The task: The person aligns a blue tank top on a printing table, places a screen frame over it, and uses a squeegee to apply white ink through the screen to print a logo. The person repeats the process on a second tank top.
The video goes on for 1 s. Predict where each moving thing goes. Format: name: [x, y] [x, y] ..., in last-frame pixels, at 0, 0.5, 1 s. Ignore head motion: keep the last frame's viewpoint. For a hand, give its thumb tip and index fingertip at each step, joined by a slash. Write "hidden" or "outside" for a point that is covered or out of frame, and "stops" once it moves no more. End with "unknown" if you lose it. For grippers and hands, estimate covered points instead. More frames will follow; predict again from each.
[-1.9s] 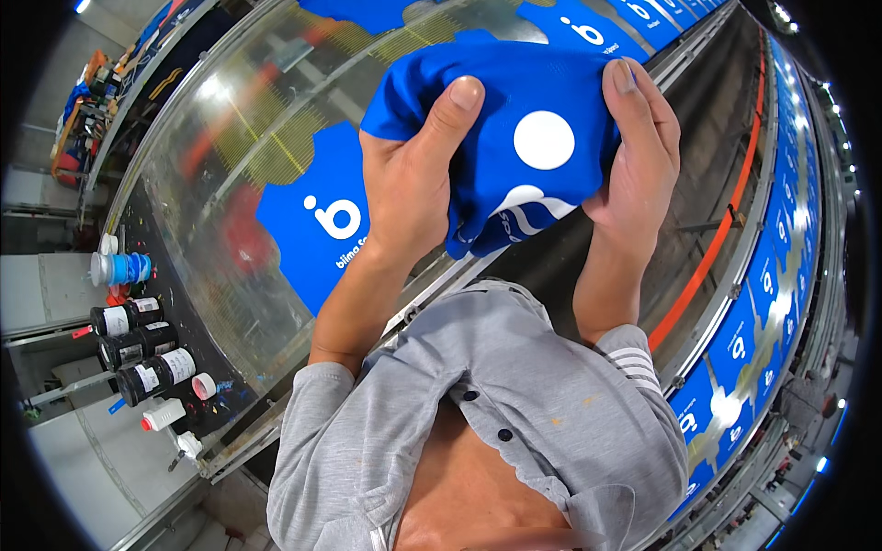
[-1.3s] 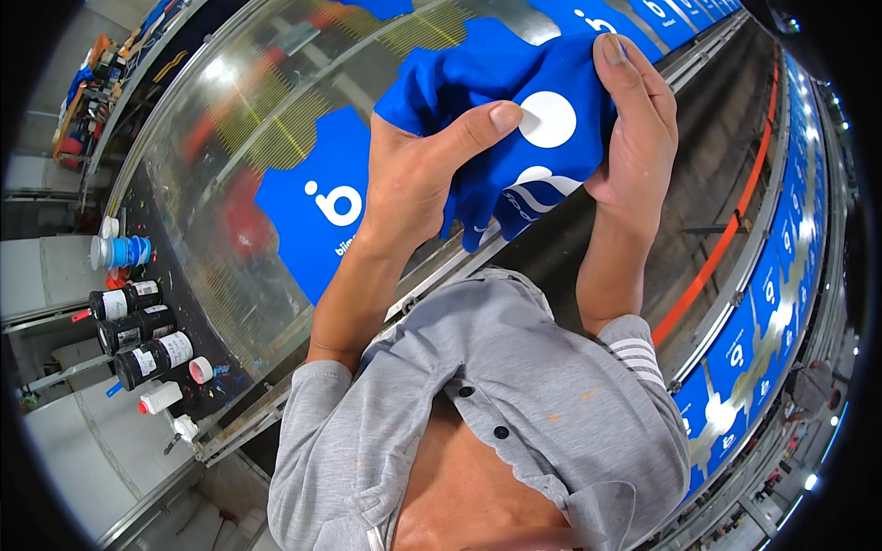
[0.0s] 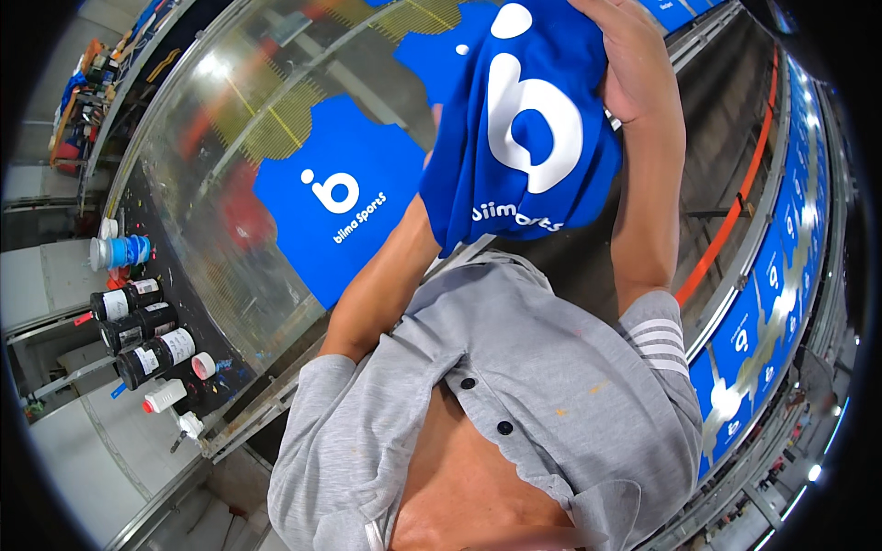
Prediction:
left hand: [429, 103]/[500, 88] [396, 111]/[488, 103] [394, 120]/[488, 109]

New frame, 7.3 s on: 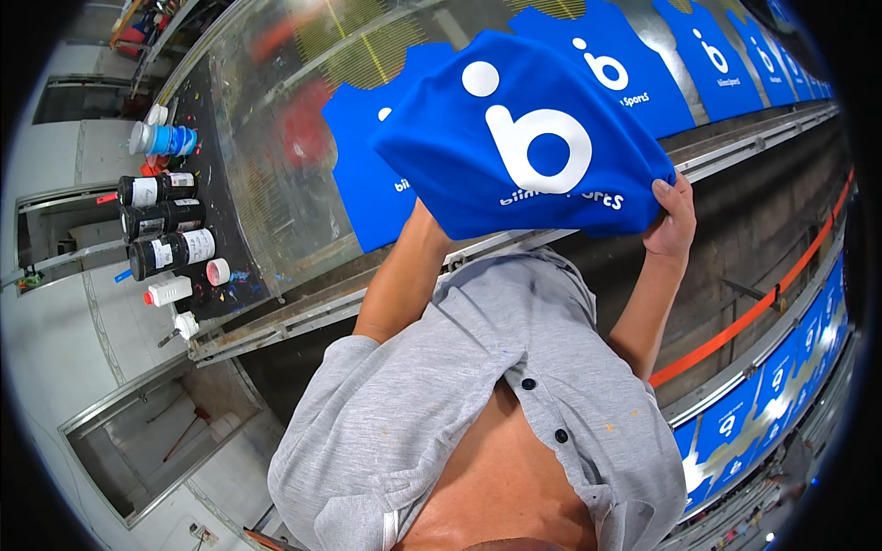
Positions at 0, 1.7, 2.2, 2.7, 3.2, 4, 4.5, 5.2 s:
blue tank top with white logo: [531, 149] [554, 162] [570, 170] [569, 170] [569, 171] [568, 170] [560, 158] [564, 155]
right hand: [660, 184]/[639, 151] [675, 176]/[661, 153] [671, 171]/[663, 149] [669, 171]/[661, 147] [669, 172]/[659, 150] [668, 170]/[659, 148] [665, 172]/[656, 147] [663, 169]/[646, 143]

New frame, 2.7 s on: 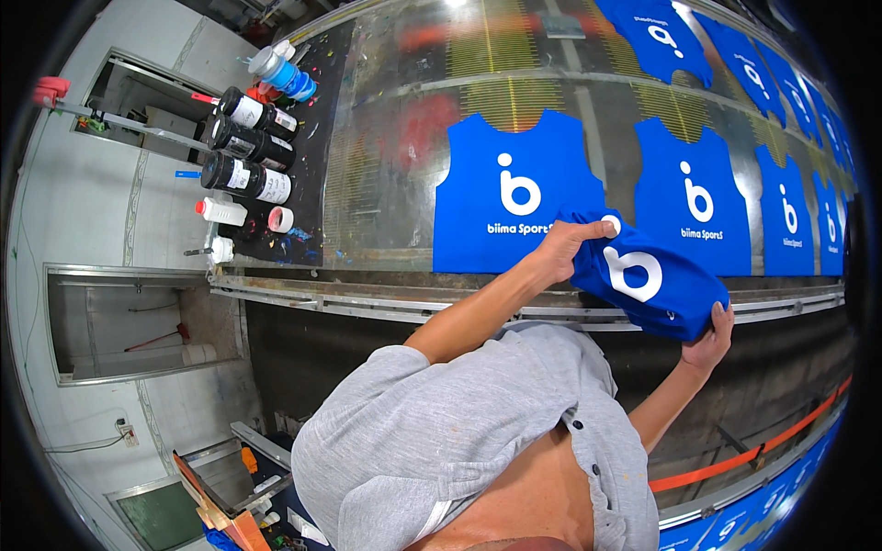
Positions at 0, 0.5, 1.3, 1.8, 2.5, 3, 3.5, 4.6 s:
blue tank top with white logo: [641, 277] [641, 278] [640, 277] [641, 265] [646, 264] [641, 262] [530, 272] [258, 399]
left hand: [614, 226]/[613, 221] [612, 225]/[610, 220] [605, 217]/[608, 216] [591, 194]/[614, 201] [586, 189]/[609, 197] [583, 187]/[612, 197] [404, 235]/[450, 210] [246, 407]/[253, 388]
right hand: [717, 307]/[718, 285] [717, 308]/[716, 287] [717, 306]/[716, 285] [714, 307]/[715, 283] [715, 304]/[709, 278] [715, 301]/[711, 276] [627, 293]/[616, 259] [271, 352]/[266, 346]

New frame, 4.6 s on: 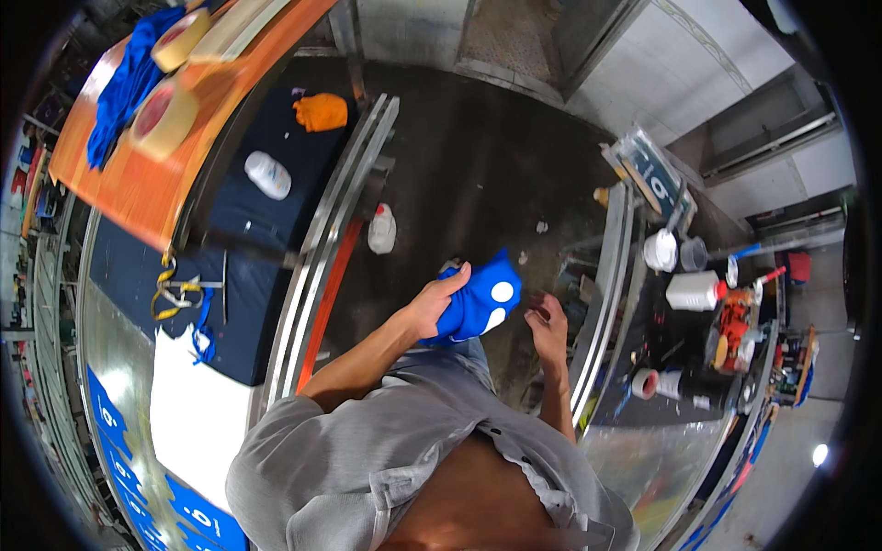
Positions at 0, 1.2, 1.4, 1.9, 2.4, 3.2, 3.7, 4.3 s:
blue tank top with white logo: [478, 299] [614, 52] [656, 71] [717, 134] [749, 194] [774, 291] [769, 348] [750, 425]
left hand: [467, 260]/[494, 276] [620, 38]/[624, 56] [659, 55]/[661, 71] [721, 122]/[721, 136] [752, 185]/[750, 192] [774, 290]/[774, 296] [770, 352]/[767, 354] [746, 433]/[741, 436]
right hand: [529, 311]/[537, 292] [617, 77]/[608, 79] [641, 63]/[627, 66] [712, 135]/[705, 130] [749, 205]/[748, 205] [778, 304]/[774, 307] [768, 355]/[765, 355] [759, 422]/[755, 423]

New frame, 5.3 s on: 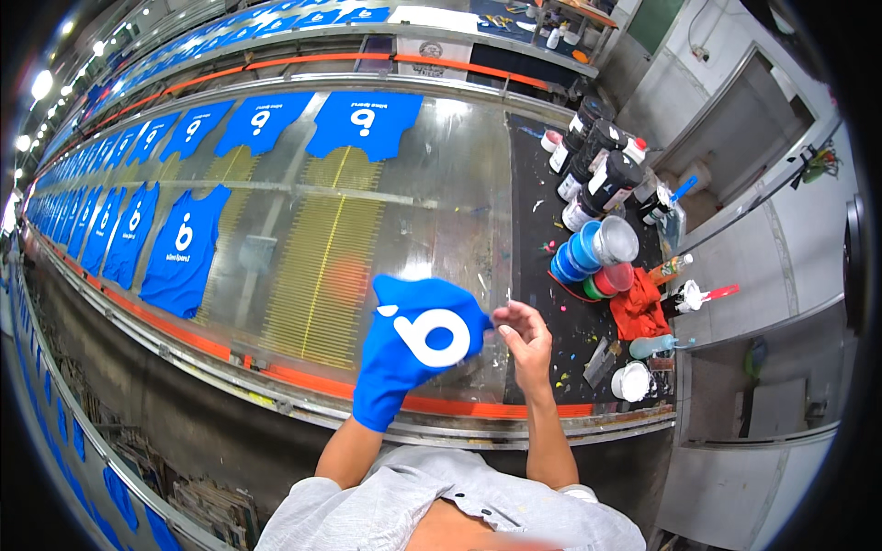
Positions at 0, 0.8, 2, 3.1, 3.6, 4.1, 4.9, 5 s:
blue tank top with white logo: [420, 342] [359, 362] [371, 301] [346, 278] [355, 303] [355, 315] [364, 319] [365, 317]
left hand: [400, 347]/[426, 350] [294, 331]/[334, 337] [307, 327]/[313, 328] [274, 309]/[273, 284] [287, 333]/[284, 309] [284, 350]/[282, 327] [315, 376]/[317, 368] [326, 391]/[329, 386]
right hand: [494, 338]/[500, 309] [484, 366]/[492, 352] [440, 332]/[440, 331] [442, 314]/[447, 302] [439, 345]/[443, 333] [430, 363]/[435, 352] [435, 372]/[441, 369] [419, 380]/[424, 373]

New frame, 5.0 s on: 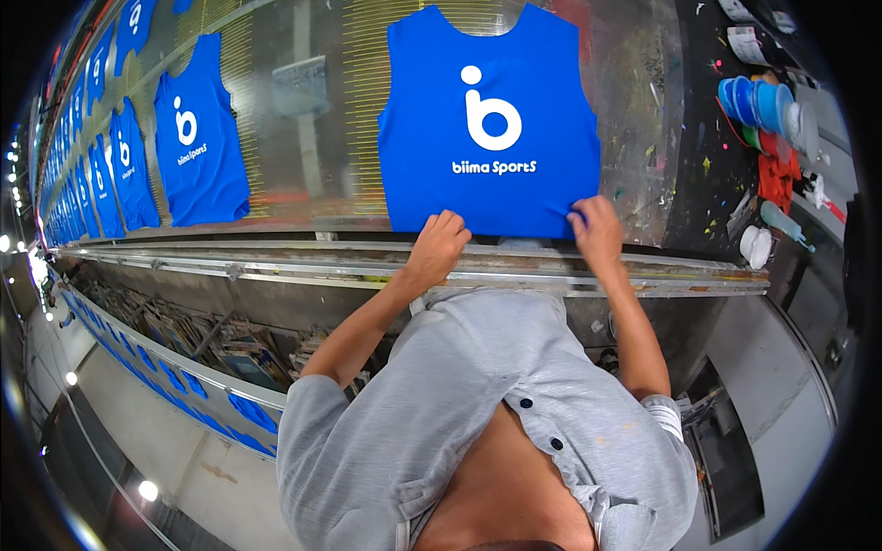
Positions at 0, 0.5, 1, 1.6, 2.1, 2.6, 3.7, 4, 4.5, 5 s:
left hand: [460, 244]/[464, 237] [459, 242]/[460, 239] [456, 252]/[458, 250] [476, 248]/[474, 229] [506, 141]/[493, 85] [484, 83]/[456, 29] [402, 65]/[360, 42] [383, 158]/[346, 139] [368, 167]/[339, 146] [401, 156]/[362, 133]
right hand: [574, 216]/[580, 208] [554, 244]/[555, 238] [561, 258]/[561, 254] [550, 248]/[557, 247] [558, 184]/[565, 185] [558, 173]/[564, 175] [583, 186]/[588, 190] [596, 217]/[606, 211] [616, 254]/[639, 243] [614, 265]/[629, 249]

